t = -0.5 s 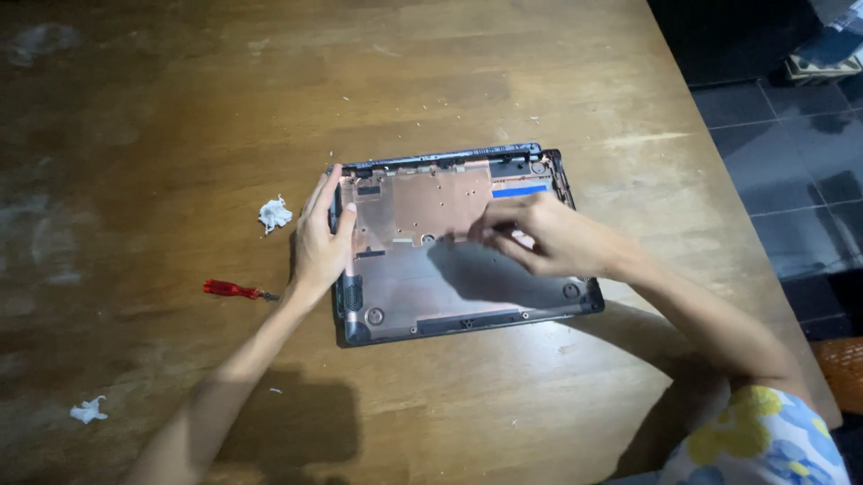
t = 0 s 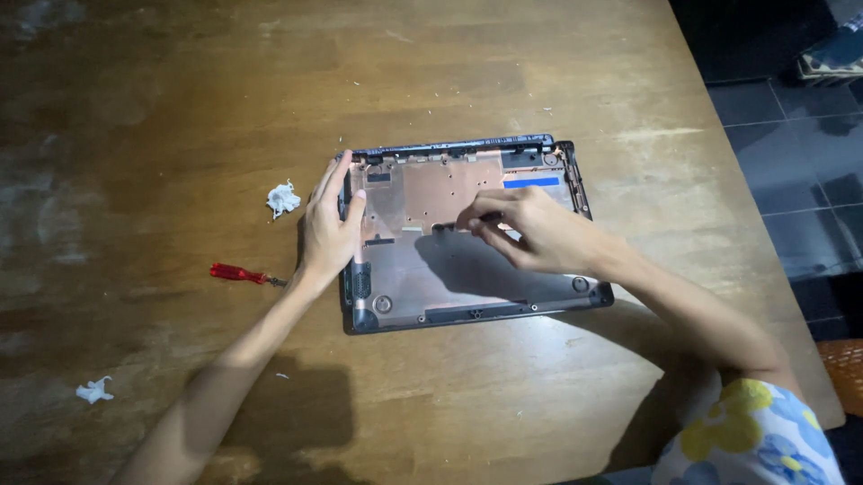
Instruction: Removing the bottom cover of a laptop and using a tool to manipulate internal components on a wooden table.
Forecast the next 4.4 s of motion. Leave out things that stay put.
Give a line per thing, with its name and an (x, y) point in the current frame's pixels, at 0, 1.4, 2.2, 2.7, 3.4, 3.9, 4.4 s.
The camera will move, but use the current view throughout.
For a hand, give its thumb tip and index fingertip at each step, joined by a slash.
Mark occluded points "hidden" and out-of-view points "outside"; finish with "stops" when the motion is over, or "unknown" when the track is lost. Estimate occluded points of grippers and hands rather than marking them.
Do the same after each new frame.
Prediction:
small thin black brush: (465, 225) (506, 290) (517, 279) (450, 286) (395, 282) (374, 296) (373, 269)
right hand: (469, 225)/(471, 236) (482, 297)/(518, 309) (512, 292)/(534, 304) (447, 288)/(451, 305) (388, 284)/(392, 292) (357, 302)/(371, 314) (356, 275)/(370, 282)

